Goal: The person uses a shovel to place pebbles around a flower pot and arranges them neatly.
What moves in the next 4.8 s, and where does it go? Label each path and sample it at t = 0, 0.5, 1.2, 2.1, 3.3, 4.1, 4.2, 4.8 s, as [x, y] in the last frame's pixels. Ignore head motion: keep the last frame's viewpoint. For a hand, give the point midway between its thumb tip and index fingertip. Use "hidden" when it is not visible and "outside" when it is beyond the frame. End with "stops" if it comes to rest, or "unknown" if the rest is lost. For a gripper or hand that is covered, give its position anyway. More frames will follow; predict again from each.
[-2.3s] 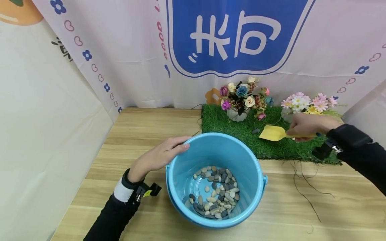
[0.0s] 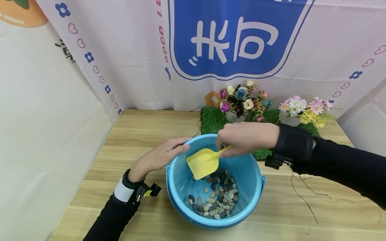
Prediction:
yellow plastic shovel: [209, 161] [204, 171] [201, 183] [202, 185] [203, 188] [205, 191] stops
right hand: [218, 157] [211, 162] [206, 178] [208, 177] [208, 179] [212, 179] [213, 178] [215, 175]

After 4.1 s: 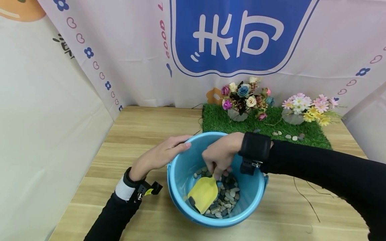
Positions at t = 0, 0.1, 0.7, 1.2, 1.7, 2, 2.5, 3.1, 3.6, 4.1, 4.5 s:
yellow plastic shovel: [206, 190] [207, 190] [208, 188] [209, 187] [214, 186] [219, 181] [231, 168] [247, 154] [263, 137] [274, 128] [273, 133]
dark gray oval pebble: [192, 202] [192, 201] [192, 203] [192, 202] [194, 199] [198, 193] [208, 176] [223, 158] [238, 136] [252, 123] [253, 128]
right hand: [214, 178] [215, 177] [217, 174] [220, 171] [228, 169] [235, 164] [245, 159] [259, 147] [273, 134] [283, 131] [280, 135]

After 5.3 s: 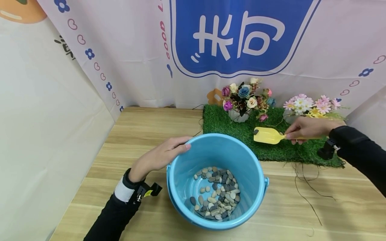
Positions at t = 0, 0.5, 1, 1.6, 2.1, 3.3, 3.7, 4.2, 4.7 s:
yellow plastic shovel: [275, 137] [275, 137] [274, 137] [275, 135] [278, 136] [253, 130] [232, 155] [216, 166] [208, 173]
dark gray oval pebble: [256, 132] [256, 133] [256, 135] [249, 138] stops
right hand: [280, 137] [279, 138] [280, 138] [281, 136] [285, 139] [262, 132] [242, 151] [227, 158] [211, 160]

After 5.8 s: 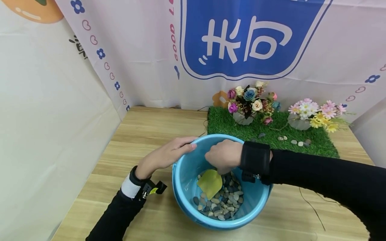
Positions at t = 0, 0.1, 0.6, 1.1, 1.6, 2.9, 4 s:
yellow plastic shovel: [212, 181] [210, 183] [210, 184] [208, 185] [209, 188] [211, 191] [214, 188]
right hand: [210, 169] [211, 171] [213, 174] [210, 174] [215, 177] [219, 178] [227, 174]

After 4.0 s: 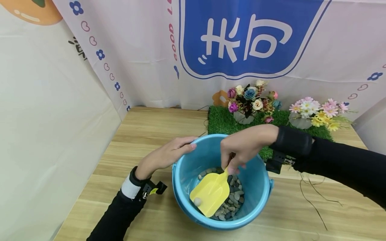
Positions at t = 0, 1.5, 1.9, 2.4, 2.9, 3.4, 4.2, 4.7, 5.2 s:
yellow plastic shovel: [214, 189] [264, 130] [273, 126] [272, 135] [271, 139] [271, 140] [272, 137] [268, 134] [257, 124]
round beige pebble: [197, 202] [241, 129] [253, 125] [254, 132] [253, 137] [252, 139] [246, 139] stops
right hand: [227, 174] [276, 127] [286, 128] [283, 138] [277, 140] [276, 141] [278, 139] [280, 136] [267, 124]

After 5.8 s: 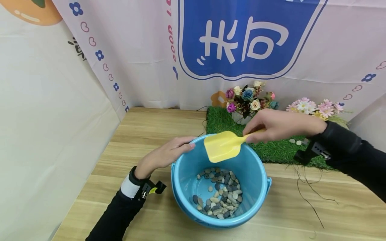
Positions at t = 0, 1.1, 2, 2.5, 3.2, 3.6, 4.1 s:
yellow plastic shovel: [230, 144] [213, 178] [209, 184] [207, 188] [208, 189] stops
right hand: [241, 142] [216, 166] [210, 174] [213, 179] [215, 177] [216, 180] [218, 177]

